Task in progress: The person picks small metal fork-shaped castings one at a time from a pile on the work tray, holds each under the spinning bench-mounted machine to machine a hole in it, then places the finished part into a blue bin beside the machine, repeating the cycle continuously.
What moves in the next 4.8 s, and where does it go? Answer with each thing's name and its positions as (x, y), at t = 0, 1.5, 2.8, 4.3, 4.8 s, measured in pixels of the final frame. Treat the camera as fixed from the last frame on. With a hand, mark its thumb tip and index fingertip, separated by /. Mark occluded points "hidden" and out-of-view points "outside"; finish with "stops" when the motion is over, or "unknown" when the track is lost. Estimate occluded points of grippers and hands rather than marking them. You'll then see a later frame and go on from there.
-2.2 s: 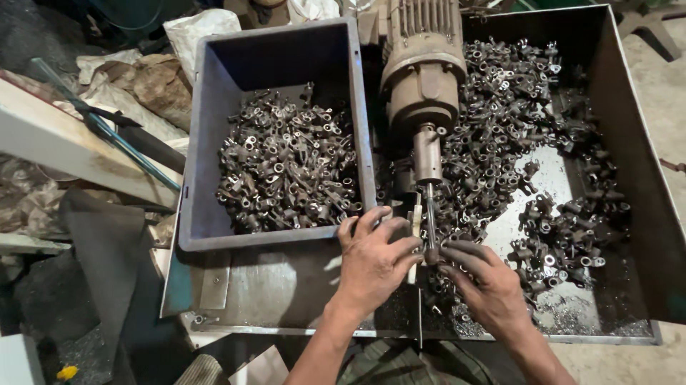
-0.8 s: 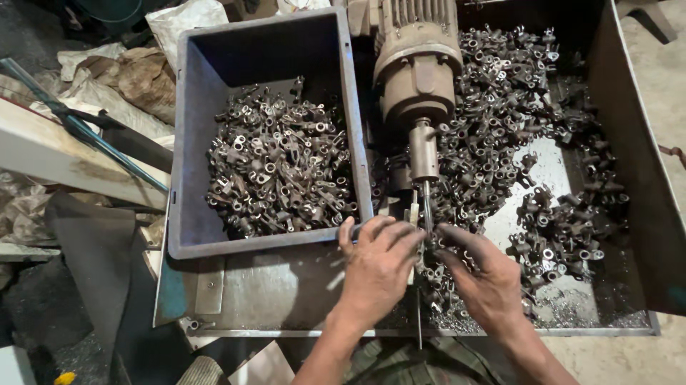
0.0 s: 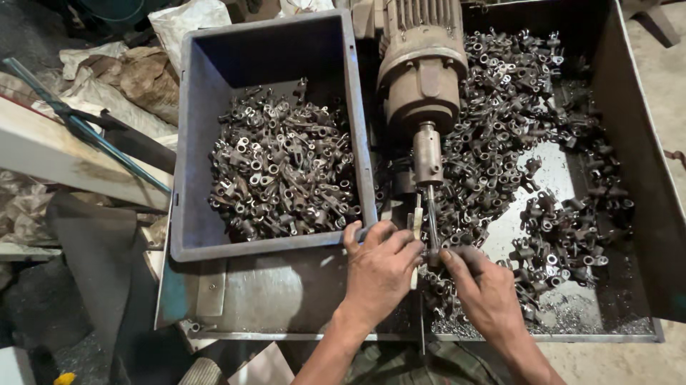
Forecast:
small metal fork casting: hidden hidden (436, 251) (429, 236) (421, 239)
right hand: (446, 254)/(446, 257) (439, 246)/(429, 263) (449, 259)/(445, 242) (440, 214)/(430, 244) (434, 231)/(423, 246)

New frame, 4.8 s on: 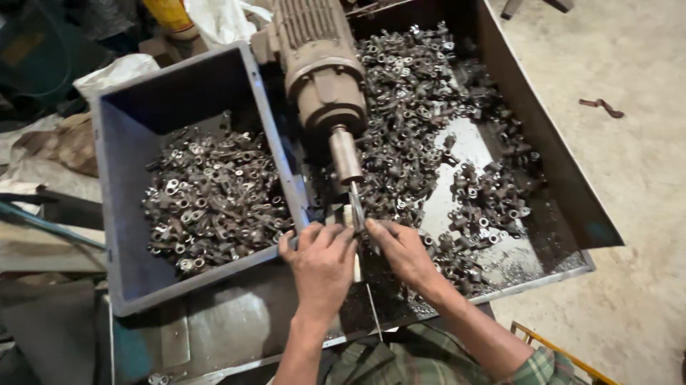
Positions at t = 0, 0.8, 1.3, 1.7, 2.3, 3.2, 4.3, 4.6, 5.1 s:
small metal fork casting: hidden hidden (384, 254) (373, 246) (370, 236) (364, 239) hidden hidden hidden
small metal fork casting: hidden hidden hidden hidden hidden hidden (380, 257) (370, 247) (370, 242)
left hand: (355, 242)/(352, 231) (330, 259)/(329, 252) (377, 277)/(346, 226) (365, 263)/(350, 232) (358, 247)/(349, 222) (357, 245)/(354, 237) (377, 279)/(350, 234) (366, 263)/(352, 233) (361, 251)/(349, 224)
right hand: (372, 223)/(369, 239) (459, 253)/(468, 247) (407, 255)/(402, 243) (393, 247)/(388, 237) (383, 228)/(383, 232) (377, 226)/(370, 244) (400, 257)/(387, 246) (385, 247)/(380, 234) (383, 240)/(380, 227)

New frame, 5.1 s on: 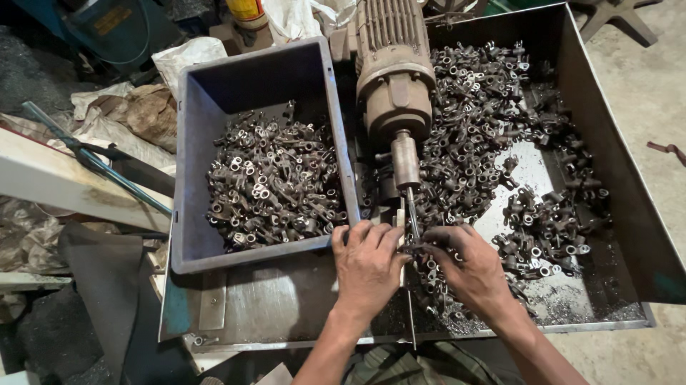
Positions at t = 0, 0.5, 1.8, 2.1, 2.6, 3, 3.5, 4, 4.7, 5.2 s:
small metal fork casting: hidden hidden hidden (458, 266) (416, 256) (417, 252) (413, 249) (401, 249) (401, 240) (403, 245)
left hand: (406, 257)/(400, 228) (404, 249)/(397, 221) (395, 247)/(378, 222) (423, 286)/(400, 240) (408, 271)/(402, 250) (408, 264)/(402, 236) (404, 264)/(399, 226) (395, 243)/(404, 236) (392, 236)/(400, 226) (394, 252)/(394, 239)
right hand: (430, 250)/(428, 237) (430, 241)/(431, 224) (465, 274)/(464, 255) (469, 268)/(466, 258) (439, 260)/(434, 246) (436, 257)/(430, 242) (421, 246)/(426, 252) (419, 251)/(423, 238) (408, 235)/(421, 236) (407, 239)/(413, 247)

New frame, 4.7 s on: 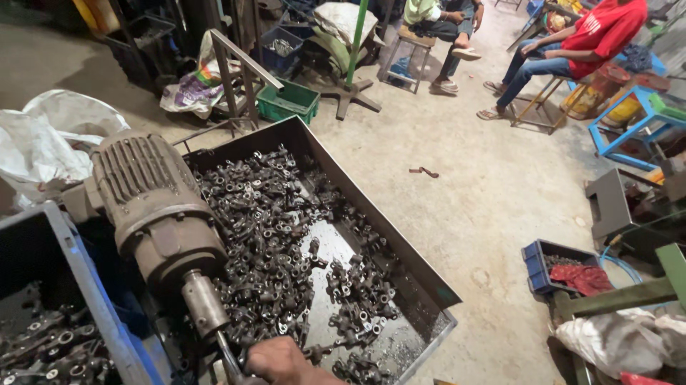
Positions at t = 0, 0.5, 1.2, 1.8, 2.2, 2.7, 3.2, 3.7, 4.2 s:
small metal fork casting: hidden hidden hidden hidden hidden (265, 352) outside outside (252, 383)
left hand: (239, 374)/(243, 357) outside outside outside outside outside outside outside outside
right hand: (243, 378)/(257, 370) (247, 380)/(259, 381) (313, 375)/(319, 313) outside outside/(340, 378) (275, 365)/(278, 366) outside (276, 384)/(267, 372) (271, 365)/(269, 355)

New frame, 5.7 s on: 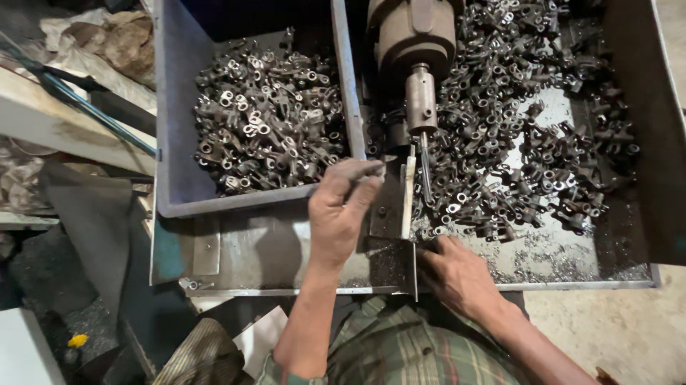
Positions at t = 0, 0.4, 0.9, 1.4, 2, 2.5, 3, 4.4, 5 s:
small metal fork casting: hidden (440, 234) (431, 210) (427, 196) (425, 189) (424, 188) (427, 215) hidden hidden
small metal fork casting: hidden hidden hidden hidden hidden hidden hidden (427, 206) (424, 192)
left hand: (375, 184)/(375, 169) (428, 246)/(407, 189) (417, 222)/(409, 194) (412, 207)/(408, 175) (410, 199)/(414, 186) (415, 200)/(414, 188) (411, 221)/(412, 209) (416, 219)/(409, 194) (413, 201)/(411, 184)
right hand: (423, 274)/(424, 253) (454, 237)/(451, 231) (452, 213)/(451, 201) (449, 193)/(441, 196) (440, 171)/(422, 184) (439, 172)/(427, 189) (447, 204)/(435, 227) (448, 201)/(446, 207) (439, 175)/(426, 195)

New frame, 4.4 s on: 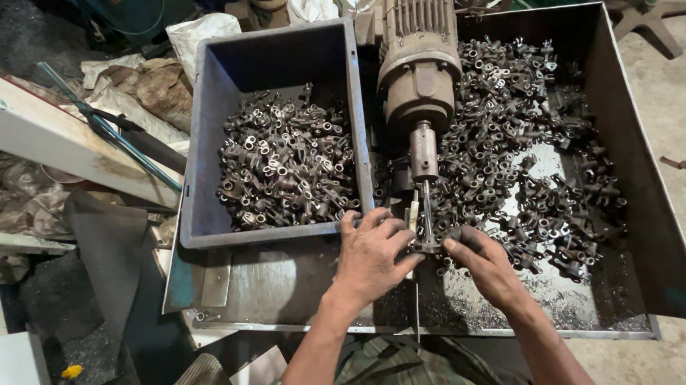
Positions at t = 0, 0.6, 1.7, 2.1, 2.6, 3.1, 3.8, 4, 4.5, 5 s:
small metal fork casting: (429, 248) (426, 234) hidden hidden hidden hidden hidden hidden hidden hidden
small metal fork casting: hidden hidden hidden hidden (462, 267) (434, 259) (427, 249) (427, 249) (425, 235) (427, 232)
left hand: (418, 259)/(412, 235) (415, 243)/(414, 226) (391, 241)/(390, 228) (385, 227)/(379, 213) (431, 268)/(413, 238) (425, 270)/(412, 236) (421, 261)/(413, 233) (420, 257)/(414, 231) (416, 243)/(413, 218) (415, 239)/(417, 226)
right hand: (449, 244)/(447, 250) (440, 219)/(428, 237) (461, 266)/(458, 270) (452, 245)/(477, 235) (475, 265)/(466, 242) (453, 244)/(449, 247) (443, 243)/(438, 247) (444, 238)/(439, 246) (439, 213)/(425, 242) (442, 211)/(421, 219)

